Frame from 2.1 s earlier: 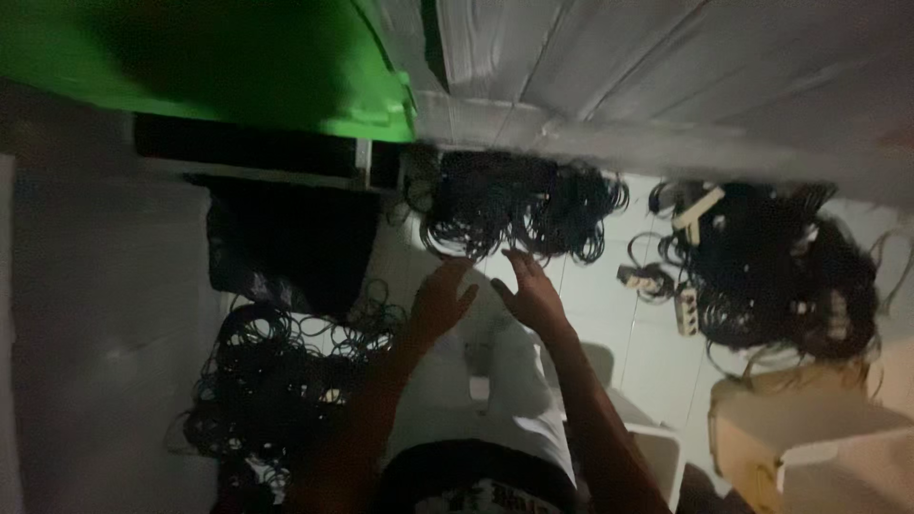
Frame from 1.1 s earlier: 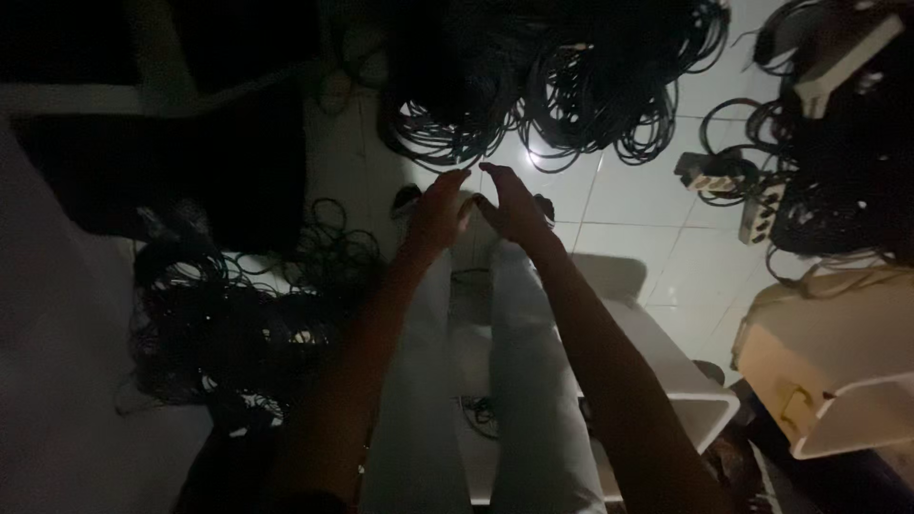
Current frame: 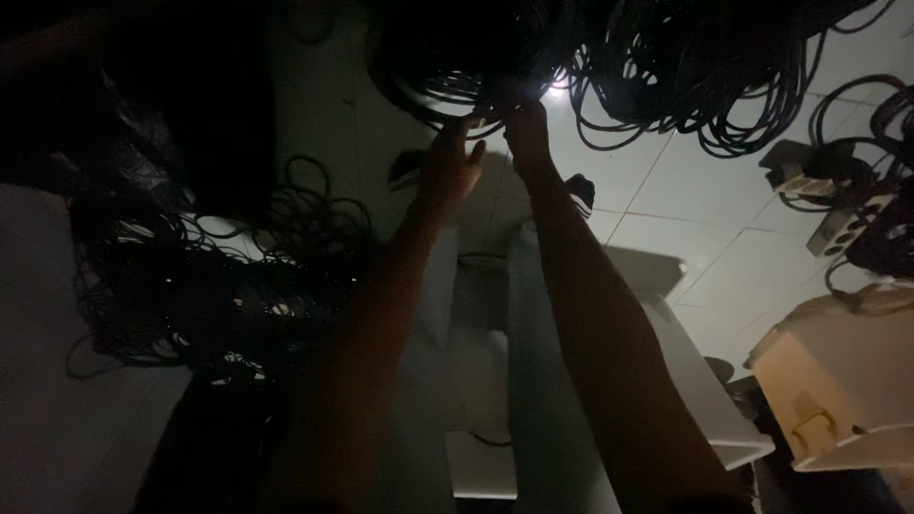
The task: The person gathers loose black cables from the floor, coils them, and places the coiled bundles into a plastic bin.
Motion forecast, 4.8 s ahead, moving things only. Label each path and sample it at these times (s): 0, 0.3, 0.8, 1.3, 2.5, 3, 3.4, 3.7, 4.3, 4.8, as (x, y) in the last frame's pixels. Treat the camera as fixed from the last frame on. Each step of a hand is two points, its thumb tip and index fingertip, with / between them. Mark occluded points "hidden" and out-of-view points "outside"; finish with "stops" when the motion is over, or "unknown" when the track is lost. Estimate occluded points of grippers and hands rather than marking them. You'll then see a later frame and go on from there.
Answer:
bundle of coiled black cables: (464, 79) (469, 87) (463, 120) (475, 210) outside outside hidden hidden hidden hidden
left hand: (485, 143)/(477, 115) (464, 155)/(458, 130) (449, 199)/(429, 133) (471, 260)/(444, 205) unknown
right hand: (504, 101)/(498, 101) (505, 122)/(515, 102) (490, 174)/(469, 181) (486, 298)/(472, 288) unknown

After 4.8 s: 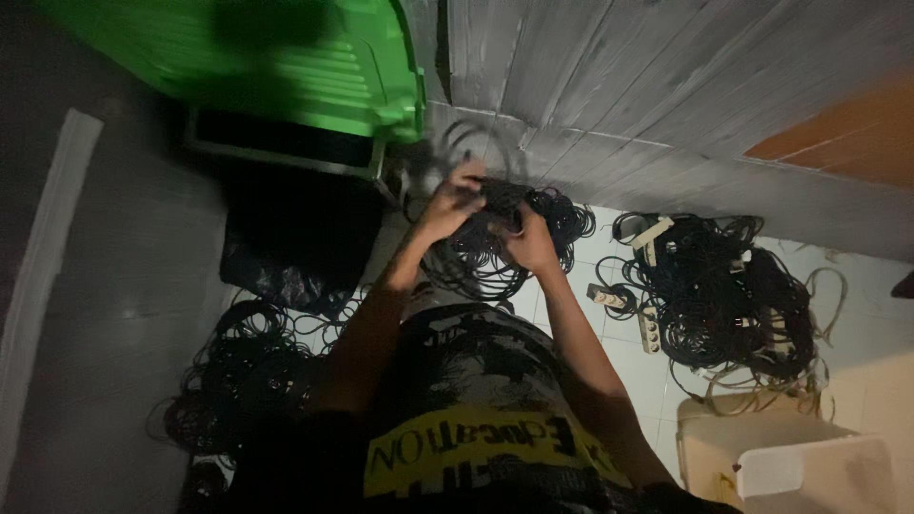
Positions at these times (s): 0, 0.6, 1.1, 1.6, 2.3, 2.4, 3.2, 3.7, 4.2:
bundle of coiled black cables: (483, 217) (492, 212) (491, 210) (484, 231) (495, 219) (495, 221) (537, 216) (553, 209) (552, 213)
left hand: (484, 200)/(481, 172) (472, 240)/(469, 208) (468, 223)/(457, 188) (482, 241)/(477, 207) (501, 212)/(491, 214) (501, 211)/(494, 214) (458, 216)/(471, 214) (483, 244)/(480, 250) (460, 221)/(455, 231)
right hand: (493, 226)/(503, 204) (487, 232)/(499, 215) (491, 219)/(533, 176) (487, 247)/(496, 211) (471, 268)/(475, 227) (472, 268)/(478, 219) (532, 217)/(528, 202) (563, 206)/(554, 187) (544, 228)/(541, 205)

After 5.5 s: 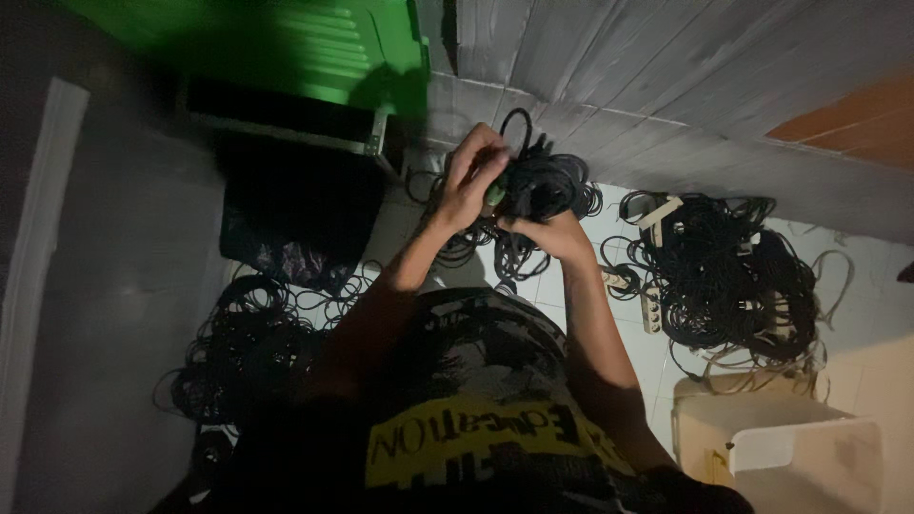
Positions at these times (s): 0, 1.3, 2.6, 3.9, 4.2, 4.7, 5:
bundle of coiled black cables: (531, 194) (573, 190) (516, 202) (550, 207) (551, 202) (518, 187) (521, 186)
left hand: (504, 156)/(495, 158) (468, 232)/(475, 206) (483, 218)/(478, 194) (494, 250)/(494, 193) (481, 214)/(481, 199) (454, 191)/(459, 194) (466, 182)/(493, 165)
right hand: (507, 226)/(505, 205) (552, 223)/(554, 187) (510, 238)/(507, 207) (548, 233)/(540, 207) (562, 221)/(557, 200) (513, 211)/(515, 191) (486, 227)/(497, 187)

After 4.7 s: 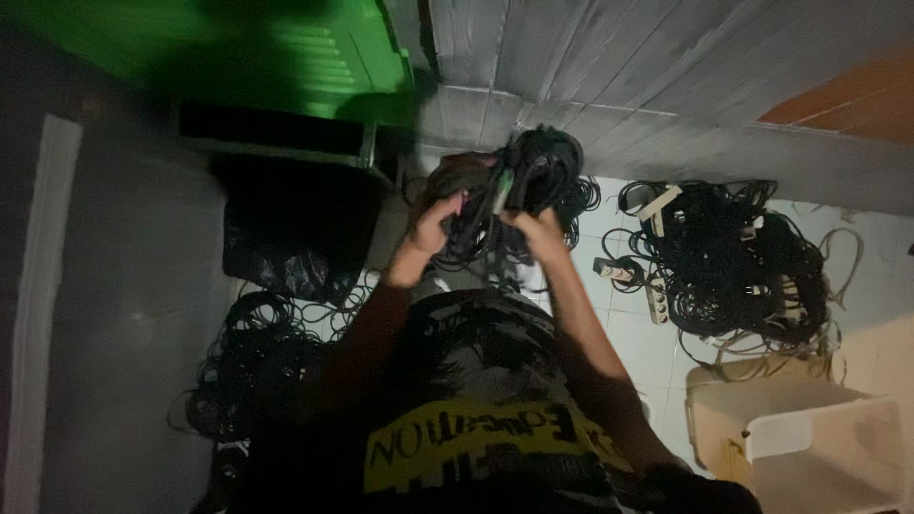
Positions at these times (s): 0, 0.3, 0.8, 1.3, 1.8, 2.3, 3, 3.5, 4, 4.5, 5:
bundle of coiled black cables: (508, 194) (511, 194) (521, 180) (478, 170) (466, 179) (472, 185) (464, 194) (477, 200) (483, 207) (490, 209) (496, 213)
left hand: (445, 202)/(451, 205) (457, 193)/(483, 173) (531, 217)/(486, 149) (485, 167)/(459, 133) (458, 189)/(469, 181) (490, 204)/(491, 192) (450, 178)/(452, 171) (457, 193)/(472, 193) (467, 192)/(483, 200) (470, 189)/(482, 192) (475, 181)/(483, 181)
right hand: (505, 219)/(506, 199) (478, 237)/(487, 196) (499, 211)/(513, 174) (477, 214)/(507, 148) (461, 230)/(491, 169) (472, 236)/(492, 180) (539, 201)/(521, 220) (546, 192)/(529, 192) (563, 193)/(539, 174) (549, 195)/(531, 198) (536, 203)/(517, 221)

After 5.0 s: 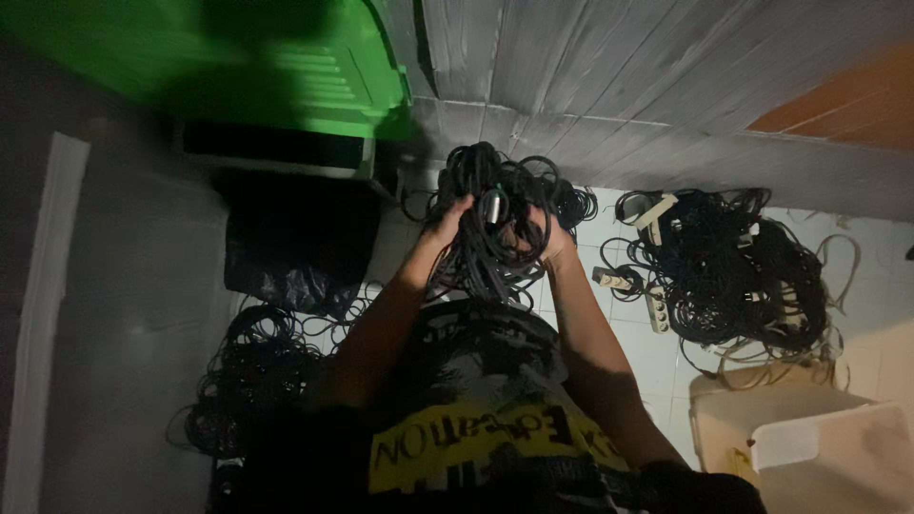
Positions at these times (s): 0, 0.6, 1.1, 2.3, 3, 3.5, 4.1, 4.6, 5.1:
bundle of coiled black cables: (491, 221) (499, 226) (482, 221) (477, 205) (591, 244) (667, 311) (687, 388) (621, 471) (532, 489)
left hand: (470, 191)/(478, 191) (479, 176)/(500, 177) (477, 216)/(482, 212) (488, 202)/(496, 188) (579, 202)/(600, 223) (660, 366)/(698, 344) (746, 419)/(763, 416) (717, 496)/(730, 486) outside
right hand: (529, 210)/(511, 229) (525, 197)/(505, 207) (508, 193)/(501, 213) (481, 230)/(487, 207) (621, 260)/(624, 245) (686, 332)/(685, 328) (727, 401)/(736, 401) (659, 492)/(660, 508) outside

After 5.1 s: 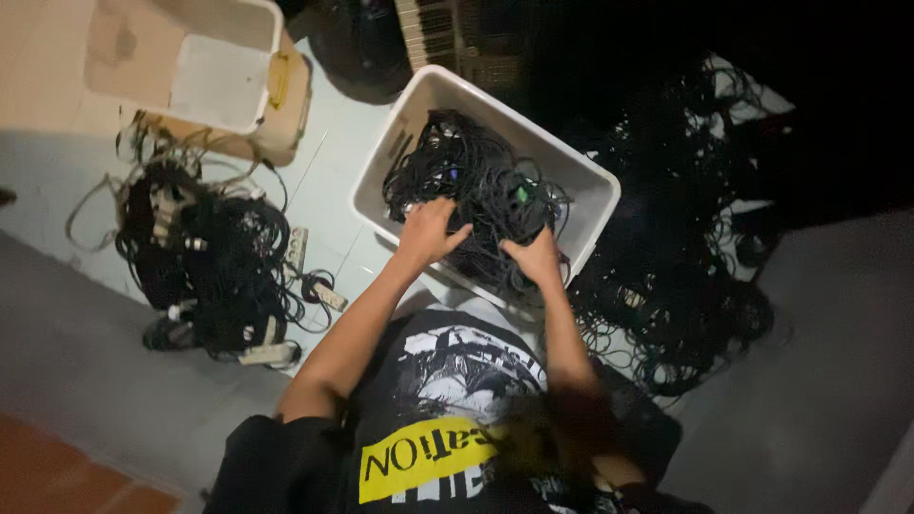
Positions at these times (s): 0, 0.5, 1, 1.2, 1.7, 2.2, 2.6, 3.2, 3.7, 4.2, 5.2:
bundle of coiled black cables: (504, 214) (485, 228) (477, 201) (494, 169) (476, 185) (476, 185) (476, 185) (476, 185) (476, 185) (476, 185) hidden
left hand: (469, 229)/(454, 209) (451, 224)/(445, 204) (456, 194)/(450, 172) (468, 177)/(454, 149) (473, 195)/(474, 169) (448, 205)/(447, 182) (446, 227)/(441, 207) (386, 215)/(374, 218) (321, 362)/(314, 362) outside (431, 508)/outside
right hand: (504, 243)/(524, 216) (486, 251)/(513, 221) (487, 216)/(508, 187) (497, 187)/(537, 150) (491, 203)/(519, 180) (474, 207)/(510, 193) (458, 223)/(492, 209) (397, 211)/(410, 184) (319, 335)/(310, 311) (378, 505)/(356, 488) (408, 489)/(388, 492)

